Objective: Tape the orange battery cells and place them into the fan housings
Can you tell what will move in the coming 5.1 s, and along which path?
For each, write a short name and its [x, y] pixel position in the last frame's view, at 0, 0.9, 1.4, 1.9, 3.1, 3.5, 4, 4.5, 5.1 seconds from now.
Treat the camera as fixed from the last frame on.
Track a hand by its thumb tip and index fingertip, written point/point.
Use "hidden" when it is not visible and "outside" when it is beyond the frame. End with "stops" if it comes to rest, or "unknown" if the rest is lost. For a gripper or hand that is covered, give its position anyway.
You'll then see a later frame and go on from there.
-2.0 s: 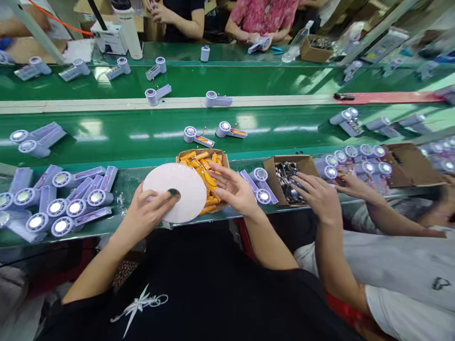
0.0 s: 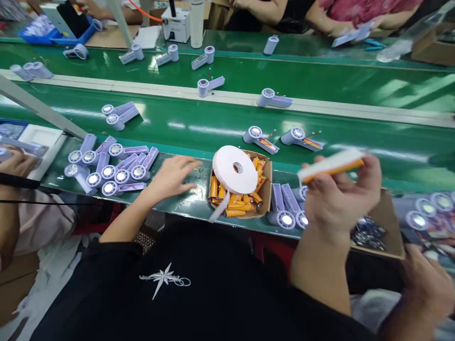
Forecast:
white tape roll: [235, 170] [235, 170] [235, 170] [234, 169] [209, 172] [197, 178] [203, 183] [181, 184] [181, 184]
orange battery cell: [333, 168] [253, 117] [234, 132] [273, 130] stops
orange battery cell: hidden hidden hidden hidden hidden [263, 168] [261, 174] [270, 181] [269, 136]
purple fan housing: [143, 168] [224, 131] [229, 130] [264, 127] stops
purple fan housing: [121, 118] [121, 118] [121, 118] [121, 118] [121, 118] [121, 118] [121, 118] [158, 118] [178, 119]
left hand: [194, 185]/[198, 164] [220, 139]/[219, 140] [229, 127]/[228, 131] [241, 152]/[247, 137] [198, 192]/[206, 177] [181, 191]/[198, 184] [188, 202]/[211, 194] [167, 137]/[163, 132] [177, 133]/[176, 130]
right hand: [308, 173]/[352, 158] [244, 128]/[247, 116] [233, 141]/[229, 137] [288, 150]/[276, 153] [238, 172]/[238, 157] [248, 178]/[249, 164] [266, 167]/[263, 159] [258, 192]/[273, 172] [255, 150]/[270, 130]

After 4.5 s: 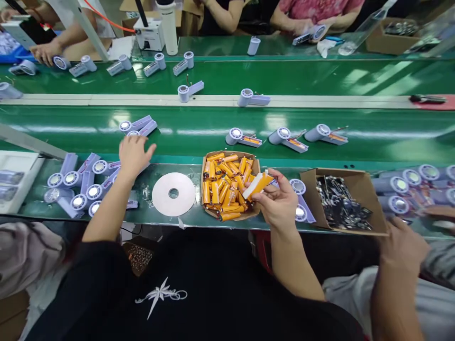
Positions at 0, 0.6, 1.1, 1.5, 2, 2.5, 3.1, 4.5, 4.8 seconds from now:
white tape roll: [173, 193] [173, 193] [173, 193] [173, 193] [173, 193] [173, 193] [179, 188] [186, 188] [187, 190]
orange battery cell: [259, 185] [250, 138] [221, 129] [208, 128] [206, 136] [210, 139] [244, 135] stops
orange battery cell: hidden hidden hidden hidden hidden hidden hidden [232, 177] [219, 183]
purple fan housing: [140, 134] [162, 130] [195, 131] [200, 135] [197, 135] [201, 138] [236, 131] stops
left hand: [154, 148]/[149, 144] [164, 143]/[164, 139] [188, 138]/[193, 140] [195, 142]/[197, 140] [202, 134]/[203, 136] [204, 133]/[206, 129] [173, 207]/[179, 194] [176, 210]/[188, 194] [177, 213]/[190, 197]
right hand: [249, 197]/[261, 174] [241, 156]/[252, 135] [218, 145]/[222, 128] [207, 132]/[207, 123] [208, 142]/[205, 138] [212, 147]/[207, 142] [192, 239]/[191, 226] [235, 195]/[228, 190] [224, 203]/[215, 195]

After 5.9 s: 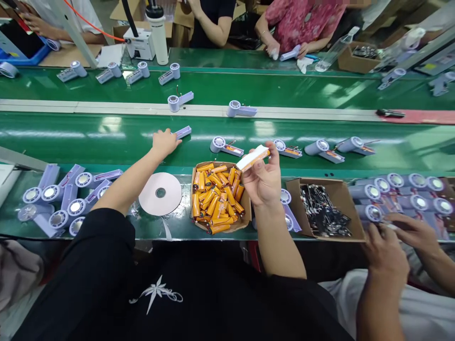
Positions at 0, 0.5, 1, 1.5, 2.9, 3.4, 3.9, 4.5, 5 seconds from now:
white tape roll: [160, 193] [160, 193] [160, 193] [160, 193] [160, 193] [160, 193] [160, 193] [162, 199] [140, 208]
orange battery cell: [253, 158] [197, 139] [198, 145] [196, 148] [233, 145] stops
purple fan housing: [175, 135] [183, 146] [191, 147] [192, 147] [225, 142] stops
purple fan housing: hidden hidden hidden hidden hidden hidden [113, 243] [137, 186] [129, 192]
left hand: [180, 142]/[176, 138] [183, 137]/[183, 141] [188, 136]/[189, 139] [192, 135]/[194, 139] outside unknown
right hand: [255, 165]/[267, 148] [189, 143]/[184, 133] [195, 148]/[189, 143] [195, 152]/[192, 146] [223, 182]/[230, 181] [232, 192]/[239, 193] [195, 238]/[194, 212] [154, 177]/[149, 171] [160, 209]/[164, 213]

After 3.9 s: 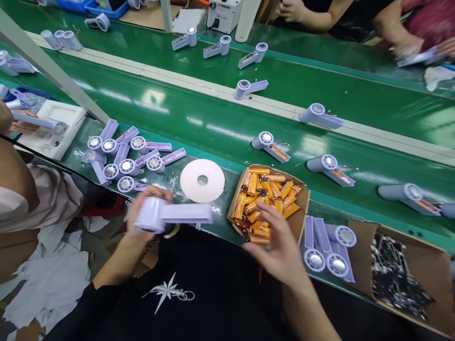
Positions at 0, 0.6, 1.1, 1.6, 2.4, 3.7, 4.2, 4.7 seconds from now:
white tape roll: [202, 180] [201, 184] [188, 188] [203, 191] [226, 195] [217, 179] [225, 167] [225, 167]
orange battery cell: hidden hidden hidden [260, 186] [290, 197] [305, 204] [324, 233] [297, 130]
purple fan housing: [168, 214] [194, 164] [199, 170] [199, 170] [199, 170] [199, 170] [219, 135] [264, 131]
left hand: [140, 193]/[155, 197] [191, 208]/[201, 191] [183, 210]/[188, 195] unknown
right hand: [243, 241]/[252, 214] [206, 160]/[203, 152] [217, 198]/[211, 201] [252, 195]/[245, 187] [323, 205]/[288, 189] [299, 208]/[322, 187] [314, 234]/[333, 219] [288, 137]/[296, 117]

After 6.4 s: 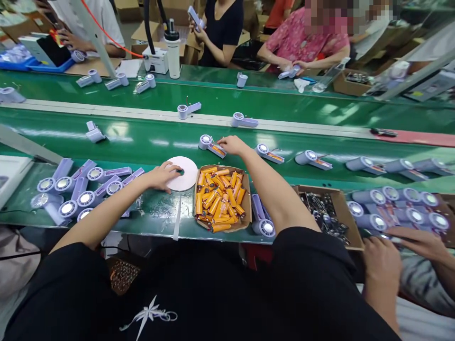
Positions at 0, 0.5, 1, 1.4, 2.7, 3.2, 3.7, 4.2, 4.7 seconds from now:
white tape roll: [180, 173] [166, 176] [158, 181] [179, 165] [179, 165] [157, 185] [167, 191] [178, 197] [185, 203]
orange battery cell: [219, 149] [225, 148] [230, 148] [232, 146] [244, 152] [267, 152] stops
orange battery cell: hidden hidden hidden hidden hidden hidden [219, 178] [228, 180] [215, 198]
purple fan housing: [211, 145] [217, 144] [223, 144] [227, 141] [241, 148] [258, 147] stops
left hand: [169, 194]/[182, 176] [167, 199]/[168, 183] [158, 208]/[156, 189] [217, 149]/[222, 131] [233, 154]/[241, 140] [152, 207]/[155, 191] [168, 215]/[163, 190] [174, 222]/[175, 200] [176, 225]/[189, 208]

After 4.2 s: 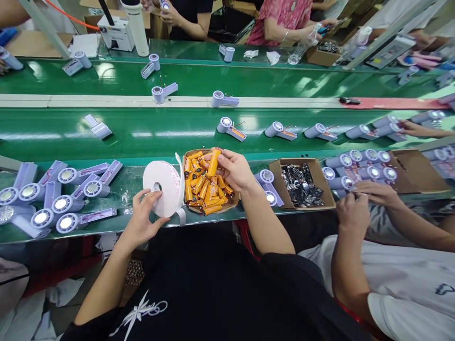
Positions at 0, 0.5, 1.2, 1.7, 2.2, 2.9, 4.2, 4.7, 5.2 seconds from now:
white tape roll: [163, 188] [172, 192] [152, 200] [155, 203] [155, 203] [155, 203] [155, 203] [156, 204] [146, 212]
orange battery cell: [213, 163] [202, 183] [272, 159] [259, 185] [218, 169] [178, 140] [186, 144] hidden hidden
purple fan housing: [98, 127] [98, 127] [98, 127] [128, 122] [164, 139] [167, 144] [181, 143] [219, 128] [227, 132]
left hand: [165, 214]/[162, 192] [168, 217]/[178, 197] [157, 222]/[158, 204] [139, 138]/[131, 127] [162, 150]/[167, 147] [171, 141]/[173, 140] [188, 140]/[186, 135] [168, 196]/[168, 185] [157, 235]/[151, 213]
right hand: [217, 156]/[210, 151] [199, 177]/[195, 168] [265, 158]/[276, 149] [252, 185]/[262, 176] [214, 175]/[219, 162] [176, 146]/[174, 138] [184, 150]/[185, 150] [211, 138]/[214, 135] [226, 139]/[228, 139]

